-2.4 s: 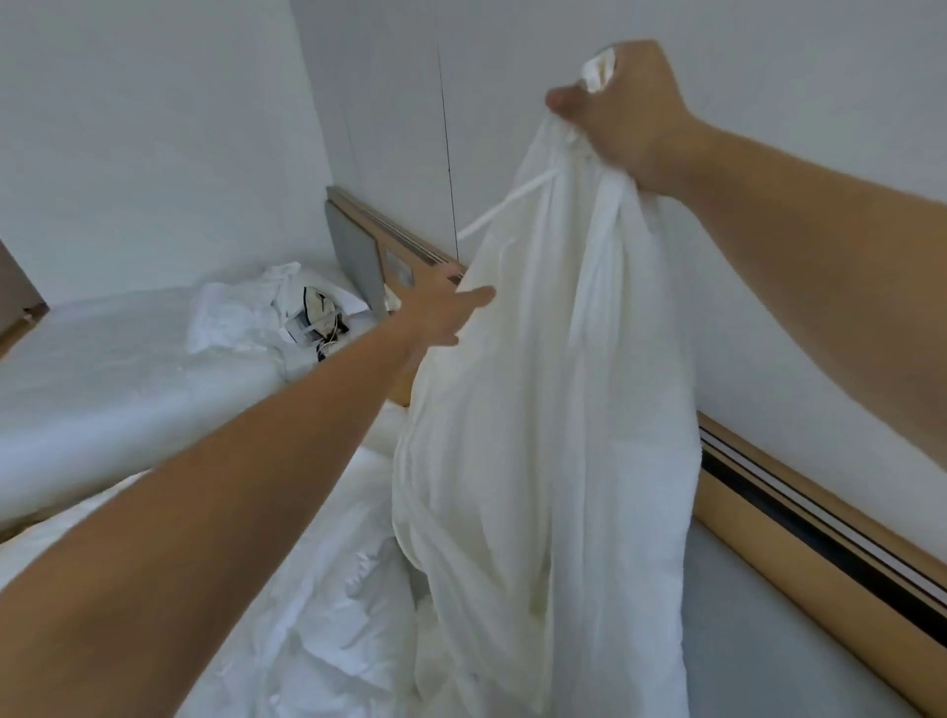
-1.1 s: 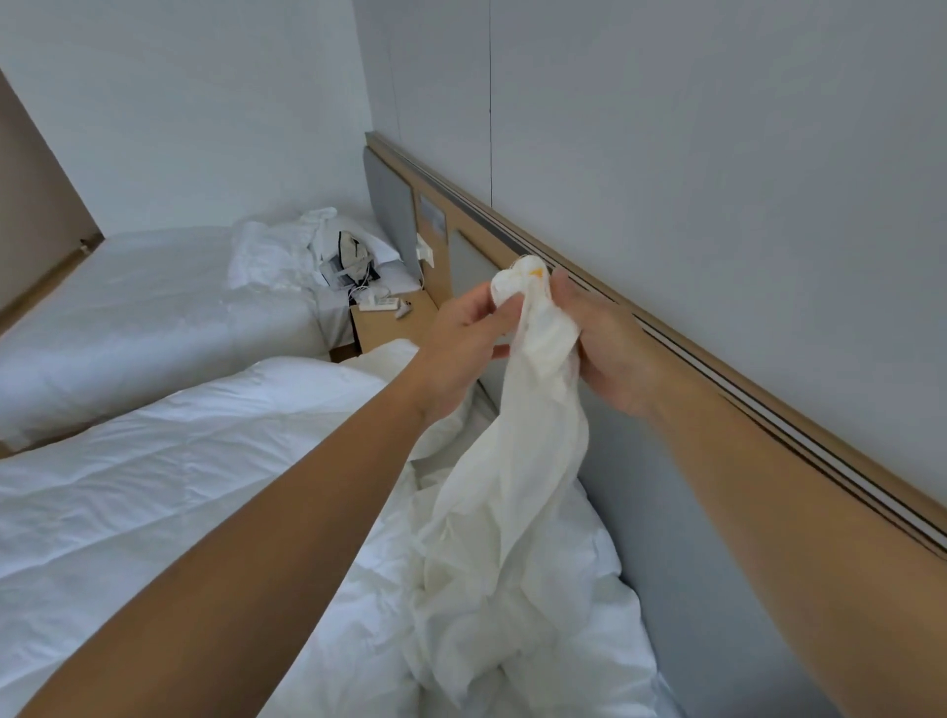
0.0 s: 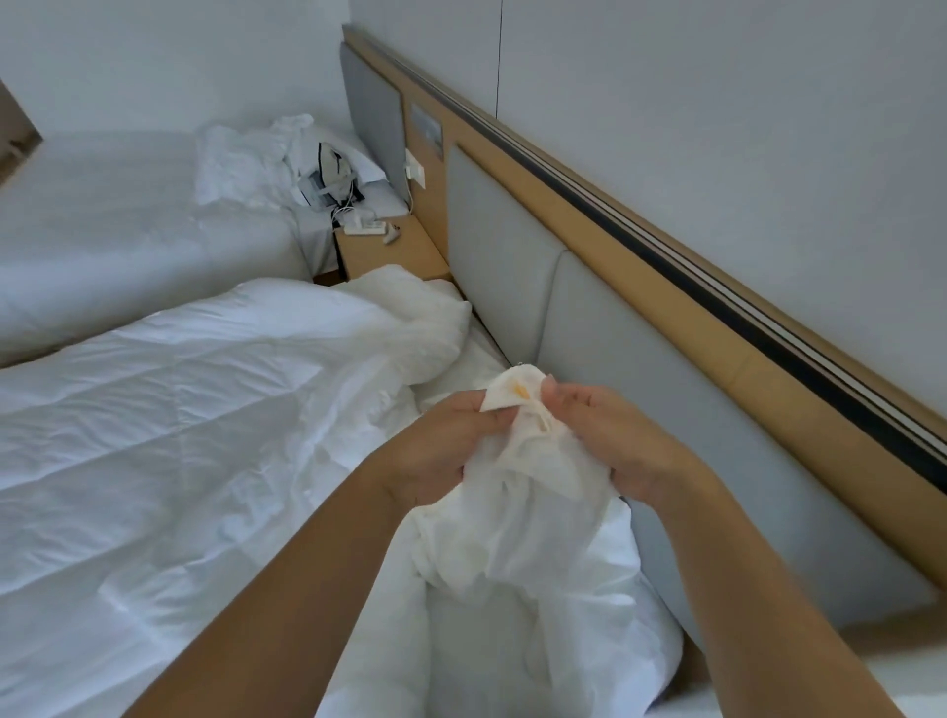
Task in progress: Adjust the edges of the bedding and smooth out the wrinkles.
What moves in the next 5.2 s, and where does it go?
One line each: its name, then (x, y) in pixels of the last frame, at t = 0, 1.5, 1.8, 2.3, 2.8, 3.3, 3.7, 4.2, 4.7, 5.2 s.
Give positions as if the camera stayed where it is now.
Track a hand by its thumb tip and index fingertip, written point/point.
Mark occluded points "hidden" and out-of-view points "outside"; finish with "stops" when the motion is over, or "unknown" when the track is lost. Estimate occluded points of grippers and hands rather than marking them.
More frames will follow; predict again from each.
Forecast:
white duvet cover with yellow lettering: (525, 511) (565, 575) (600, 639) (578, 642) (590, 625) (620, 604) (603, 565) (585, 591) (608, 590) (604, 530)
left hand: (524, 411)/(546, 416) (537, 532)/(537, 516) (566, 603)/(541, 567) (562, 605)/(513, 573) (530, 572)/(502, 547) (632, 593)/(595, 552) (567, 525)/(550, 508) (545, 499)/(544, 484) (611, 579)/(588, 524) (570, 443)/(573, 433)
right hand: (537, 386)/(515, 421) (539, 540)/(523, 543) (587, 621)/(539, 579) (529, 587)/(506, 580) (539, 612)/(513, 585) (546, 523)/(548, 528) (573, 506)/(552, 491) (594, 593)/(543, 533) (558, 493)/(546, 488) (589, 480)/(562, 463)

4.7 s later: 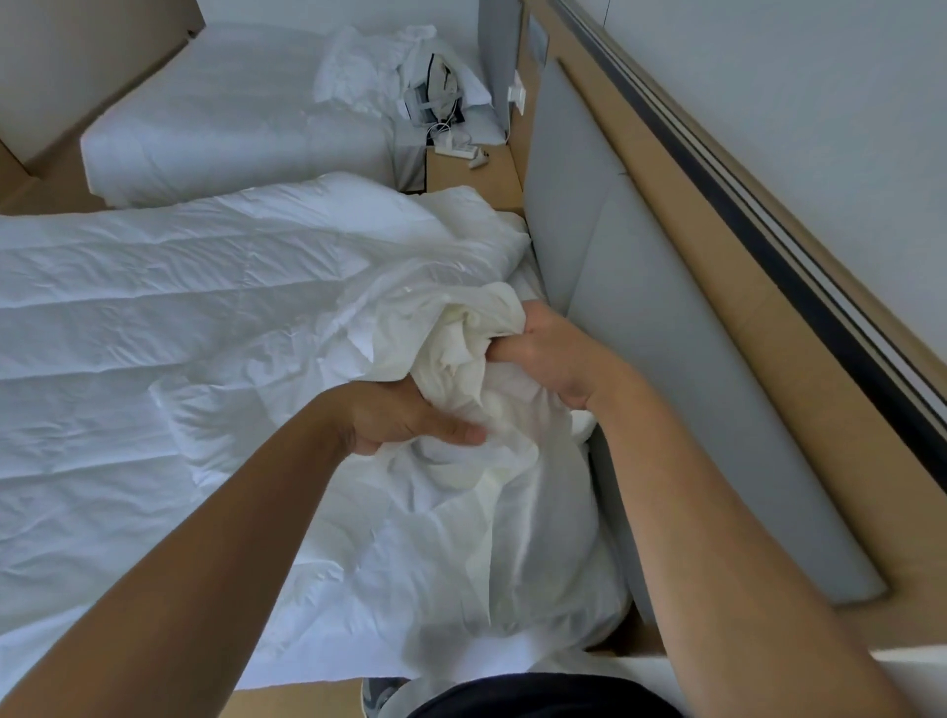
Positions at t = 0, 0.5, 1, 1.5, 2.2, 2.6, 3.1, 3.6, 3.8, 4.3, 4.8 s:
white duvet cover with yellow lettering: (488, 452) (509, 402) (545, 368) (537, 311) (429, 170) (435, 226) (446, 279) (464, 338) (456, 340) (455, 356) (442, 333)
left hand: (491, 438)/(498, 394) (501, 309)/(512, 305) (563, 343)/(577, 320) (554, 231)/(578, 217) (473, 115)/(530, 96) (467, 170)/(523, 146) (482, 242)/(505, 221) (453, 352)/(499, 332) (465, 305)/(501, 294) (494, 324)/(527, 310) (449, 316)/(488, 315)
right hand: (470, 350)/(455, 337) (506, 347)/(489, 328) (564, 277)/(551, 252) (555, 308)/(543, 271) outside (506, 184)/(499, 150) (463, 313)/(466, 275) (499, 305)/(499, 271) (483, 303)/(494, 274) (446, 400)/(454, 373) (481, 297)/(490, 252)

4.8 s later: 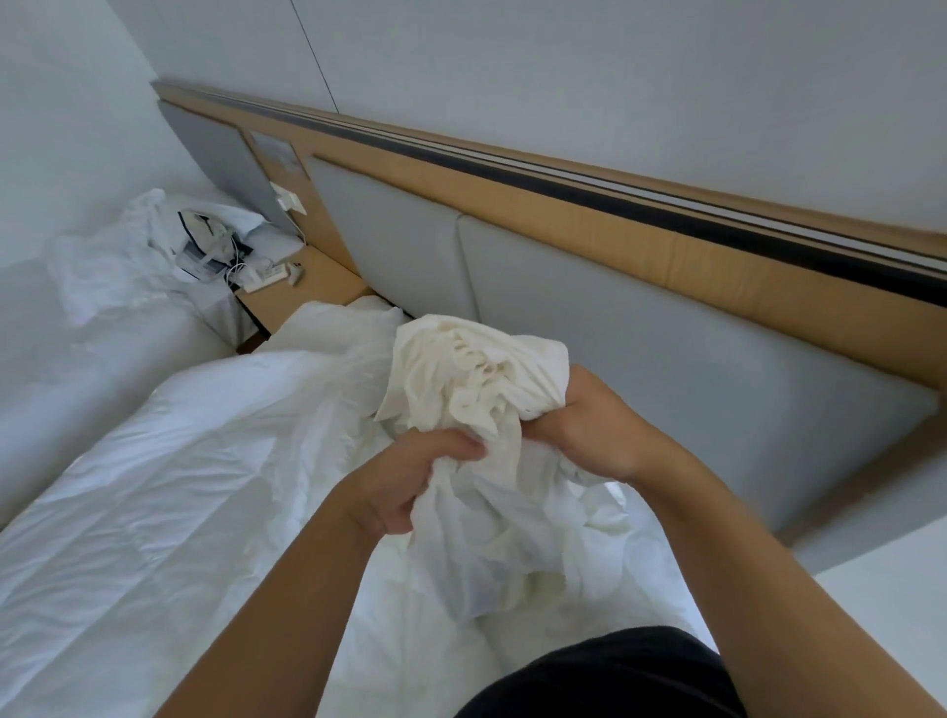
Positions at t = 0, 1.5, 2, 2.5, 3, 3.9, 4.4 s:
white duvet cover with yellow lettering: (496, 481) outside hidden outside (488, 305) (591, 488) (624, 477)

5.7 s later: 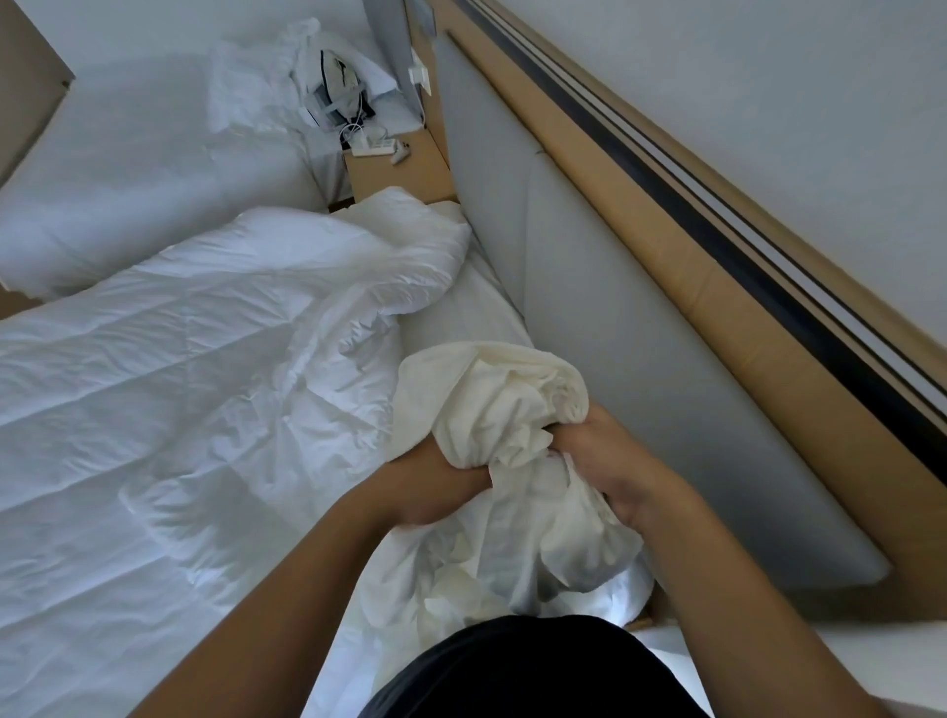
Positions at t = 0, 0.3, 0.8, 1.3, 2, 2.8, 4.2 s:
white duvet cover with yellow lettering: (503, 496) (495, 491) (504, 499) (499, 471) (502, 487) (483, 489) (491, 502)
left hand: (518, 457)/(521, 411) (505, 432)/(511, 399) (518, 544)/(532, 497) (504, 422)/(515, 386) (500, 525)/(526, 472) (477, 455)/(498, 411) (499, 470)/(505, 426)
right hand: (522, 432)/(503, 405) (523, 509)/(501, 458) (528, 459)/(501, 423) (515, 502)/(500, 458) (514, 435)/(501, 398) (501, 541)/(471, 477) (515, 568)/(479, 515)

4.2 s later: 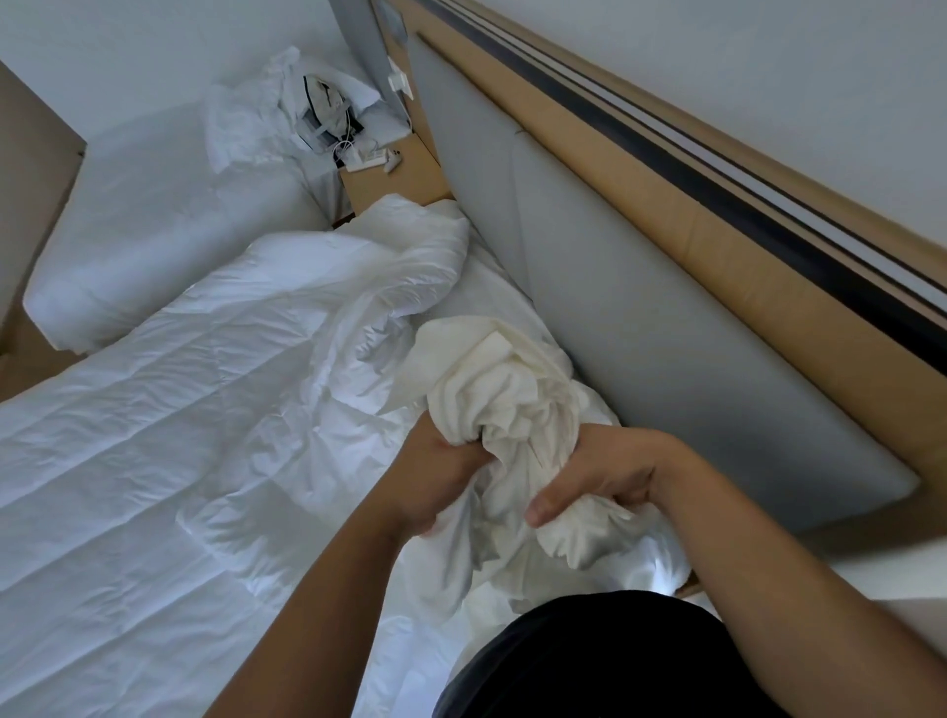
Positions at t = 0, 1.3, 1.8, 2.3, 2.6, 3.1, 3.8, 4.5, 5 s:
white duvet cover with yellow lettering: (503, 466) (494, 449) (475, 452) (469, 449) (463, 453) (421, 467) (332, 430) (249, 383) (259, 432)
left hand: (506, 435)/(508, 393) (491, 434)/(505, 386) (466, 420)/(471, 397) (424, 516)/(469, 474) (432, 513)/(467, 465) (407, 455)/(436, 404) (333, 466)/(351, 440) (268, 333)/(291, 301) (244, 439)/(267, 356)
right hand: (534, 525)/(495, 482) (533, 547)/(488, 501) (523, 516)/(485, 448) (534, 429)/(499, 371) (525, 414)/(494, 362) (442, 545)/(424, 500) (390, 394)/(375, 345) (280, 400)/(288, 355) (357, 401)/(305, 368)

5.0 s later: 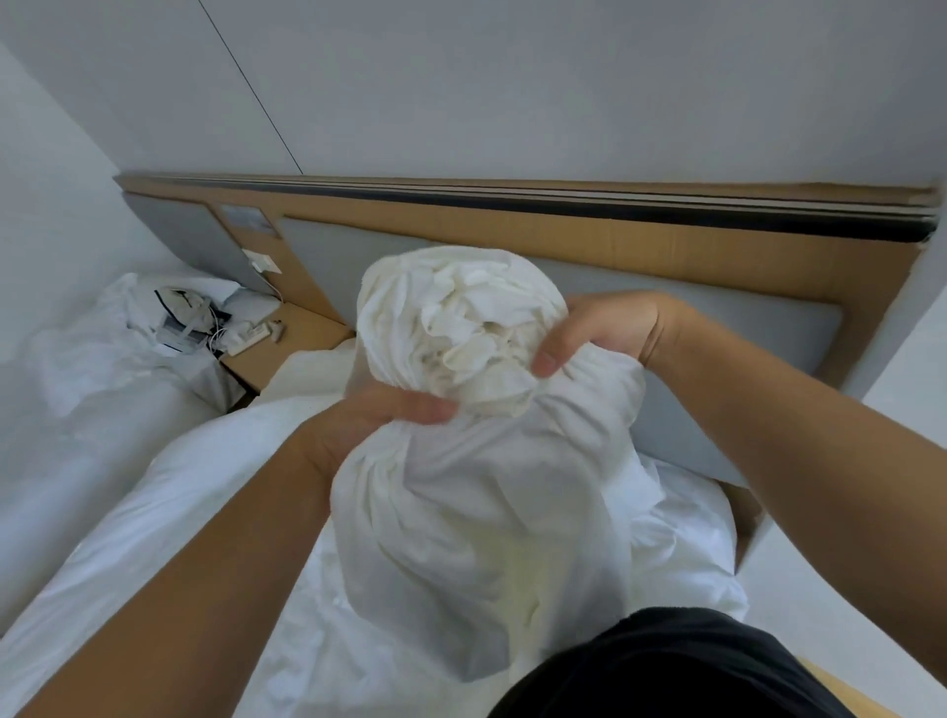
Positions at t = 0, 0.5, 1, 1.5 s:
white duvet cover with yellow lettering: (481, 444) (488, 449) (499, 494) (478, 476)
left hand: (482, 447)/(480, 359) (469, 424)/(482, 388) (508, 500)/(491, 442) (477, 416)/(491, 379)
right hand: (541, 382)/(496, 370) (569, 406)/(500, 412) (564, 426)/(498, 419) (572, 491)/(493, 486)

